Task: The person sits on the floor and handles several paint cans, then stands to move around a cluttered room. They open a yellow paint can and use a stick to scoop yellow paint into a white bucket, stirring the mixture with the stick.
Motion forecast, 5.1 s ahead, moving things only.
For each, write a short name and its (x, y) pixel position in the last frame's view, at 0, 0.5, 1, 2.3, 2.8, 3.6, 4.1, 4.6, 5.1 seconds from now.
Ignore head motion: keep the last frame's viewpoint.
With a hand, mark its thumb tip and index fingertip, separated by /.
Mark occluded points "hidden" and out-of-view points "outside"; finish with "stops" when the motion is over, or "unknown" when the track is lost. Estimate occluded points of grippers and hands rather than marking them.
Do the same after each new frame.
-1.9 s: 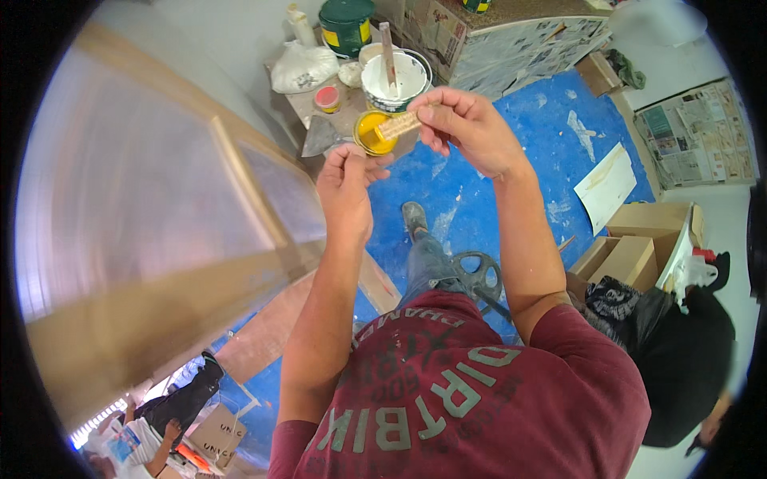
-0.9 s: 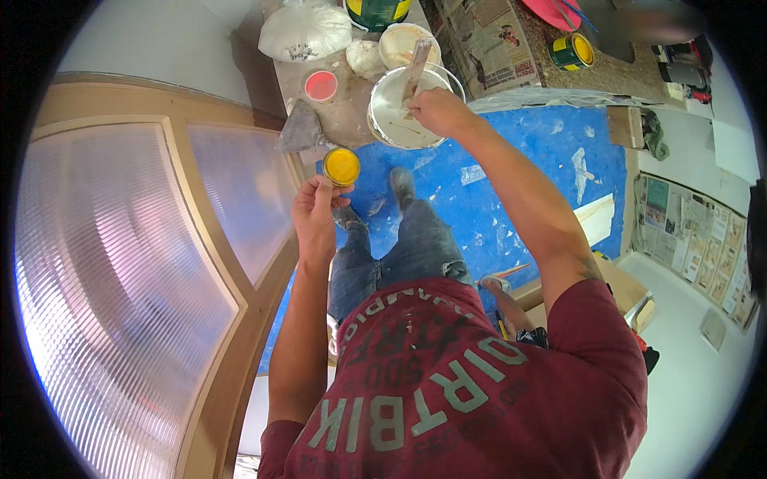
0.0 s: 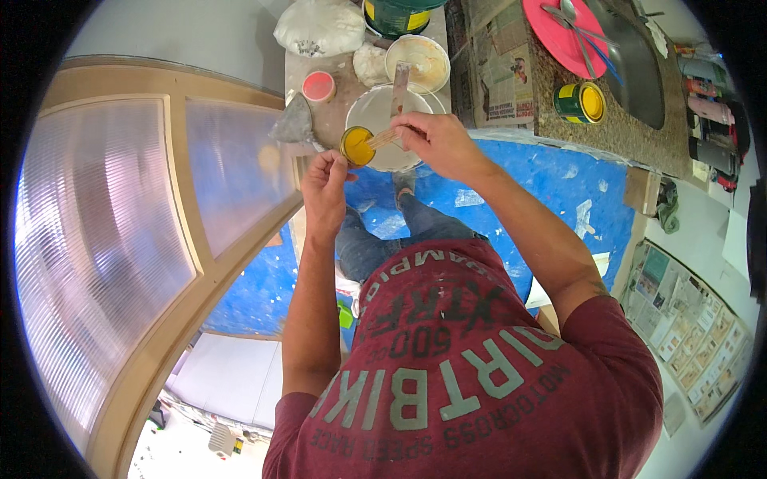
small open tin of yellow tint: (357, 146) (355, 148) (324, 133) (333, 121) stops
short wooden stick: (382, 138) (387, 141) (392, 137) (591, 120) (593, 105) (604, 107) stops
long wooden stirring stick: (399, 89) (399, 89) (399, 89) (399, 89) (399, 89) (367, 98) (414, 115) (400, 130) (399, 128)
left hand: (340, 156)/(348, 157) (339, 157)/(348, 158) (317, 140)/(325, 141) (308, 204)/(309, 199) (308, 213)/(305, 206) (354, 148)/(355, 139) (356, 140)/(349, 128) (349, 138)/(346, 126) (350, 137)/(348, 125)
right hand: (401, 133)/(397, 129) (407, 132)/(397, 136) (400, 135)/(396, 131) (608, 134)/(599, 132) (611, 116)/(611, 130) (378, 111)/(390, 84) (400, 130)/(405, 108) (393, 145)/(391, 130) (389, 142)/(391, 130)

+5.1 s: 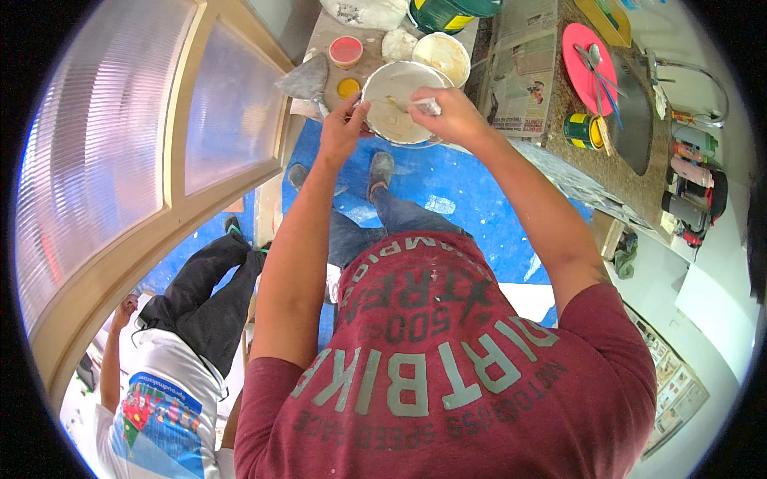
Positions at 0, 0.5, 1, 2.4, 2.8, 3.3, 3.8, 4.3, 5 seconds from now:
long wooden stirring stick: (421, 107) (421, 115) (412, 115) (421, 106) (424, 112) (421, 104) (420, 121) (421, 108) (412, 90)
right hand: (408, 116)/(410, 107) (406, 118)/(408, 110) (400, 114)/(403, 105) (414, 103)/(415, 97) (409, 115)/(411, 108) (412, 109)/(415, 105) (410, 120)/(414, 114) (404, 108)/(405, 100) (397, 92)/(402, 81)

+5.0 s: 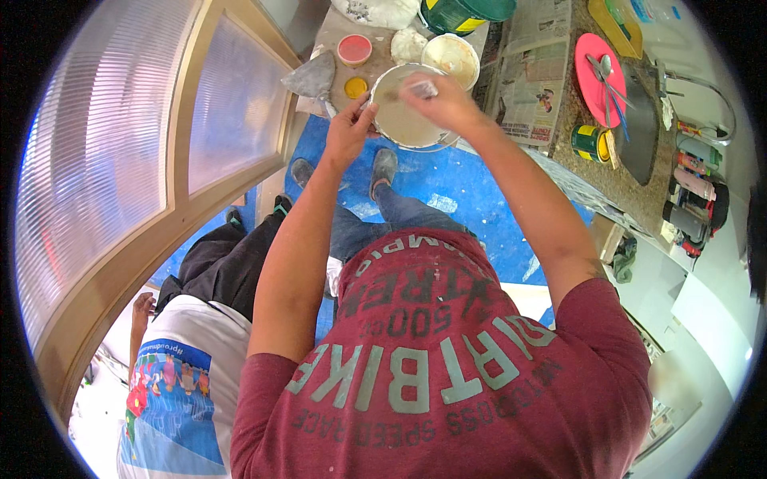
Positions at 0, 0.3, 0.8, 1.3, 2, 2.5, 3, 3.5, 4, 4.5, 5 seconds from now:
long wooden stirring stick: (421, 91) (427, 96) (436, 104) (431, 103) (434, 103) (442, 113) (438, 112) (444, 110) (433, 87) (422, 118) (430, 98)
right hand: (408, 95)/(412, 84) (418, 102)/(422, 95) (424, 114)/(428, 106) (419, 109)/(422, 104) (414, 109)/(417, 100) (431, 112)/(431, 103) (427, 117)/(427, 111) (427, 116)/(429, 108) (419, 95)/(423, 88) (416, 119)/(416, 110) (417, 112)/(417, 102)

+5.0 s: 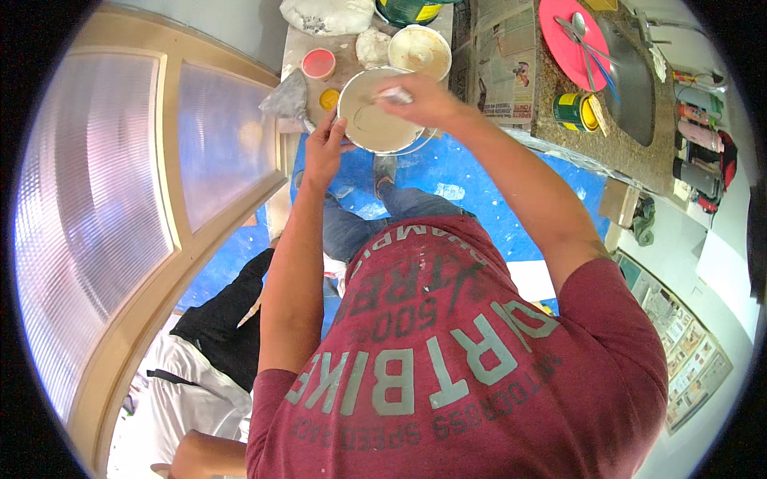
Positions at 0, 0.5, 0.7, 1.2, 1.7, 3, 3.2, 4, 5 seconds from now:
long wooden stirring stick: (392, 96) (391, 124) (397, 90) (400, 121) (397, 128) (436, 112) (446, 123) (439, 137) (386, 72)
white paint bucket with wire handle: (381, 110) (380, 109) (381, 109) (381, 110) (379, 111) (391, 118) (398, 116) (411, 114) (213, 99)
left hand: (344, 121)/(342, 108) (340, 121)/(338, 109) (340, 123)/(339, 110) (343, 121)/(341, 108) (344, 119)/(342, 108) (359, 124)/(349, 108) (368, 125)/(359, 105) (371, 114)/(362, 94) (190, 152)/(190, 130)
right hand: (380, 113)/(380, 103) (383, 133)/(380, 121) (392, 106)/(391, 95) (395, 124)/(394, 114) (394, 124)/(395, 118) (430, 116)/(431, 105) (436, 127)/(434, 110) (426, 133)/(424, 122) (451, 70)/(418, 52)

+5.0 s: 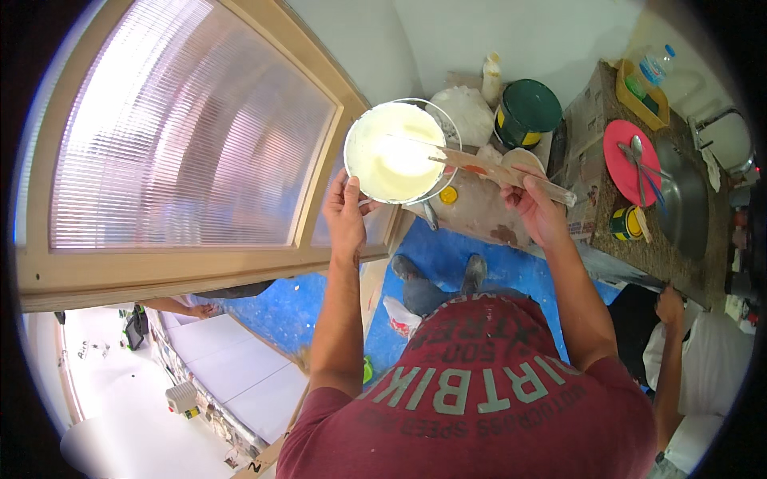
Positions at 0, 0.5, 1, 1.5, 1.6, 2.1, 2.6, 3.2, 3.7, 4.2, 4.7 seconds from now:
small open tin of yellow tint: (448, 194) (448, 194) (448, 194) (448, 194) (448, 194) (448, 194) (448, 194) (448, 194) (434, 194) (410, 192) (454, 218)
short wooden stick: (644, 224) (644, 224) (644, 224) (644, 224) (644, 224) (644, 224) (644, 224) (644, 224) (644, 224) (656, 213) (475, 192)
long wooden stirring stick: (491, 170) (532, 215) (518, 220) (494, 216) (497, 205) (497, 206) (509, 199) (508, 218) stops
white paint bucket with wire handle: (395, 152) (472, 202) (487, 211) (486, 209) (485, 210) (483, 208) (472, 216) stops
left hand: (355, 179)/(357, 167) (436, 211)/(435, 200) (457, 215)/(458, 207) (456, 214)/(457, 205) (456, 214)/(456, 205) (455, 211)/(456, 202) (441, 213)/(433, 205) (445, 206)/(433, 190) (433, 206)/(425, 187) (414, 209)/(401, 187) (451, 243)/(445, 205)
right hand: (531, 180)/(514, 166) (551, 222)/(546, 212) (512, 222)/(521, 214) (488, 219)/(490, 206) (492, 211)/(494, 202) (492, 209)/(497, 201) (504, 205)/(514, 207) (532, 242)/(539, 236) (652, 234)/(647, 244) (663, 238)/(656, 236) (487, 209)/(477, 207)

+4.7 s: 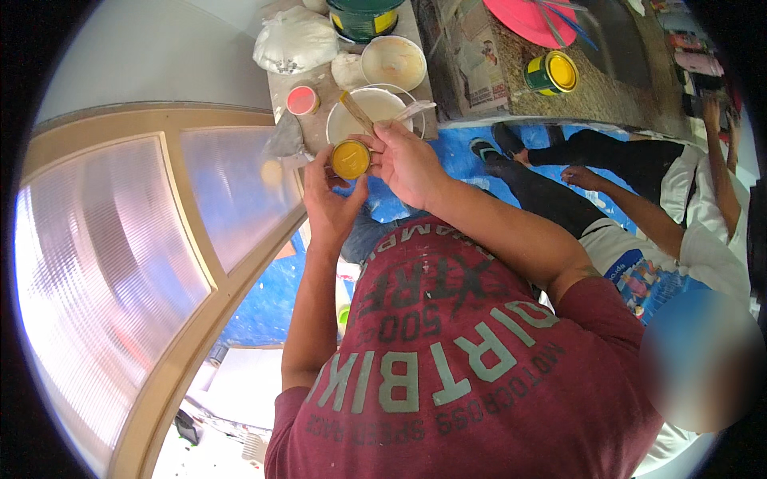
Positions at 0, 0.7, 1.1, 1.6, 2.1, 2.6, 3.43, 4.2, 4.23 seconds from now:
small open tin of yellow tint: (350, 159) (333, 163) (317, 172) (332, 173) (306, 181) (301, 209) (338, 174) stops
short wooden stick: (357, 113) (349, 124) (350, 160) (348, 164) (362, 146) (366, 142) (360, 157) (359, 167) (360, 165)
left hand: (366, 181)/(333, 147) (317, 180)/(327, 176) (308, 184)/(315, 181) (319, 182)/(326, 181) (296, 191)/(305, 189) (292, 220)/(302, 216) (324, 183)/(333, 182) stops
right hand: (382, 123)/(370, 126) (371, 138)/(364, 140) (367, 156)/(370, 161) (362, 158)/(367, 157) (373, 141)/(377, 143) (367, 141)/(368, 138) (371, 152)/(374, 146) (376, 159)/(377, 164) (377, 156)/(377, 162)

